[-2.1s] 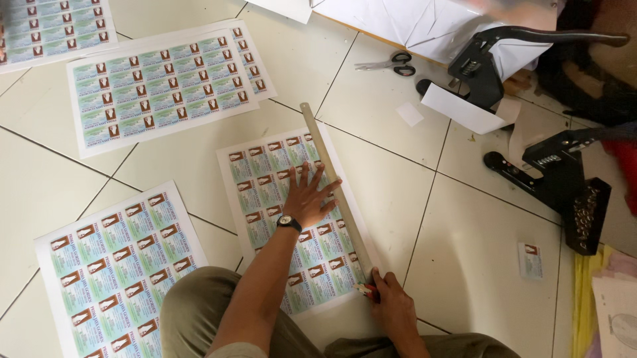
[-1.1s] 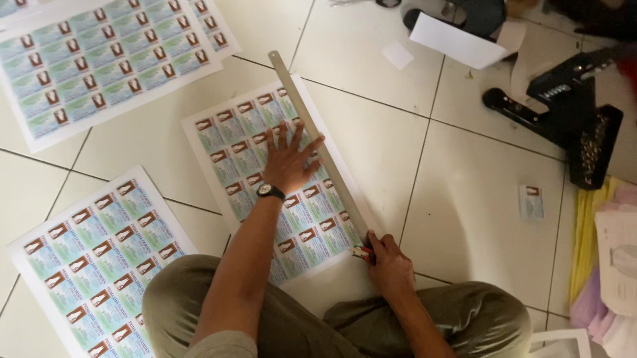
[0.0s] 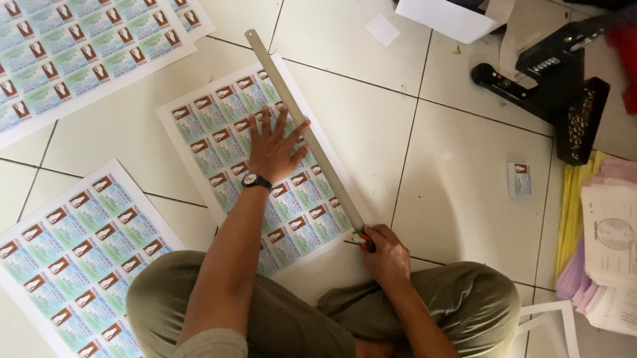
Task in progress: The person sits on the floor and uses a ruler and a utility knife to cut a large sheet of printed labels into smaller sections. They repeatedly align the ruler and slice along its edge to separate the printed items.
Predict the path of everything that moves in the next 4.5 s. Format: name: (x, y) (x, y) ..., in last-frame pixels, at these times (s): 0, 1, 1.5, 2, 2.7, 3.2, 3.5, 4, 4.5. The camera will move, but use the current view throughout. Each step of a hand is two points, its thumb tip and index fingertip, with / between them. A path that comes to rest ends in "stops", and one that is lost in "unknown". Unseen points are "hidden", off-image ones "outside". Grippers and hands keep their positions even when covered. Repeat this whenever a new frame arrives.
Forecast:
left hand: (310, 146)/(308, 124) (309, 145)/(307, 120) (308, 129)/(290, 95) (308, 131)/(288, 92) (308, 136)/(285, 97) (307, 136)/(286, 97) (307, 138)/(287, 97) (305, 136)/(287, 93) (311, 148)/(286, 93)

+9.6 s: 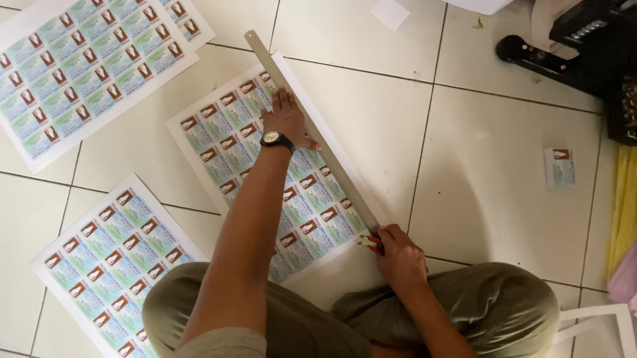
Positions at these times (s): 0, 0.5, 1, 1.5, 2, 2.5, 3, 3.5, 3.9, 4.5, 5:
long metal ruler: (314, 134) (316, 138) (323, 148) (320, 145) (321, 144) (320, 144) (319, 143) (316, 144) (315, 144) (318, 141) (318, 138)
red and green utility knife: (373, 244) (379, 237) (325, 94) (284, 67) (279, 68) (273, 68) (283, 80) (298, 107) (317, 138) (345, 180) (370, 214)
left hand: (319, 150)/(288, 91) (318, 151)/(286, 90) (321, 151)/(287, 90) (321, 149)/(287, 91) (319, 148)/(287, 92) (321, 150)/(287, 92) (323, 150)/(287, 92) (306, 122)/(282, 89) (297, 121)/(282, 91) (318, 143)/(285, 92) (319, 152)/(285, 91)
right hand: (387, 251)/(380, 233) (379, 244)/(381, 233) (314, 108)/(328, 86) (285, 71)/(285, 57) (280, 71)/(279, 59) (281, 78)/(276, 60) (292, 88)/(286, 75) (307, 115)/(302, 102) (328, 150)/(323, 135) (357, 196)/(350, 176) (383, 235)/(375, 209)

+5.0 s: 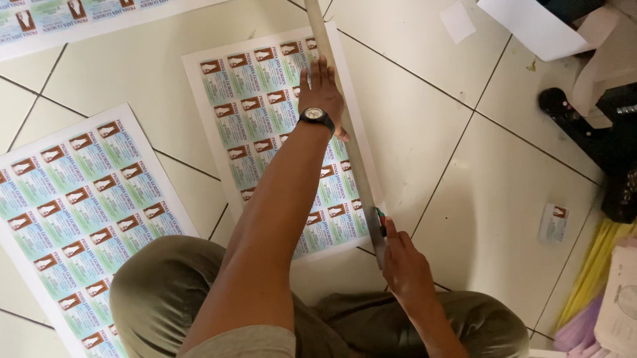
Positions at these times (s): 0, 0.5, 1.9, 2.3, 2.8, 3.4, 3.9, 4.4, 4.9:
red and green utility knife: (382, 223) (389, 246) (392, 251) (406, 258) (378, 243) (380, 239) (373, 245) (370, 247) (364, 252)
sheet of printed labels: (291, 144) (291, 144) (291, 144) (291, 144) (293, 161) (320, 164) (322, 153) stops
left hand: (346, 144)/(330, 67) (347, 144)/(330, 67) (346, 145)/(332, 68) (347, 145)/(330, 68) (329, 161)/(301, 101) (345, 151)/(325, 106) (332, 132)/(331, 122) (339, 93)/(335, 64) (340, 80)/(329, 46)
right hand: (390, 247)/(388, 220) (398, 270)/(397, 245) (397, 273)/(398, 246) (409, 277)/(412, 247) (378, 261)/(388, 257) (375, 253)/(390, 245) (375, 262)/(386, 256) (368, 260)/(384, 257) (375, 272)/(379, 256)

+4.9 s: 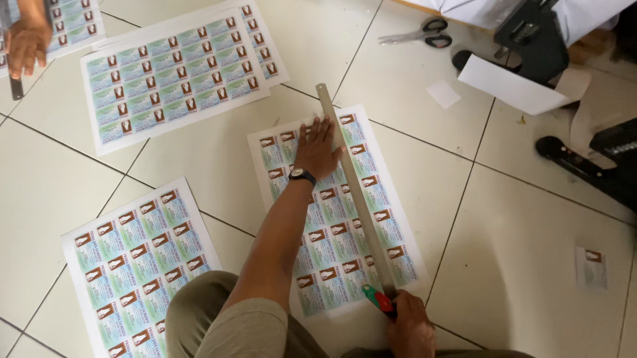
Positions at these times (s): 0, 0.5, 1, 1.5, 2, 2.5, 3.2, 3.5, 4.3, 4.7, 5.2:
long metal ruler: (355, 189) (353, 178) (354, 178) (354, 176) (353, 175) (354, 179) (355, 182) (356, 184) stops
left hand: (343, 145)/(333, 121) (344, 146)/(333, 122) (346, 146)/(333, 122) (346, 146)/(334, 121) (345, 145)/(334, 121) (346, 146)/(334, 121) (344, 146)/(334, 121) (345, 147)/(334, 122) (345, 146)/(333, 121) (351, 162)/(335, 120) (350, 170)/(338, 134)

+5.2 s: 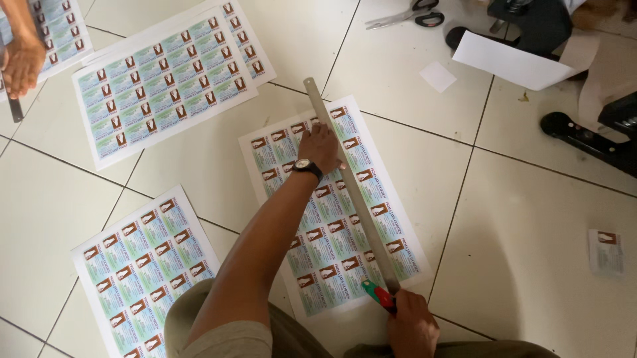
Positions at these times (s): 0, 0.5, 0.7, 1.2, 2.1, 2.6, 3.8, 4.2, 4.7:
long metal ruler: (352, 185) (355, 184) (349, 177) (349, 177) (358, 199) (357, 195) (355, 197) (355, 196) (353, 190)
red and green utility knife: (380, 296) (381, 295) (377, 296) (375, 302) (348, 122) (328, 112) (322, 117) (325, 123) (336, 155)
left hand: (344, 167)/(329, 131) (353, 180)/(332, 127) (348, 181)/(329, 126) stops
right hand: (400, 314)/(399, 304) (401, 319)/(399, 295) (400, 315)/(398, 291) (405, 317)/(396, 302) (349, 133)/(352, 118) (333, 122)/(329, 105) (330, 130)/(326, 110) (335, 143)/(330, 119) (346, 170)/(339, 152)

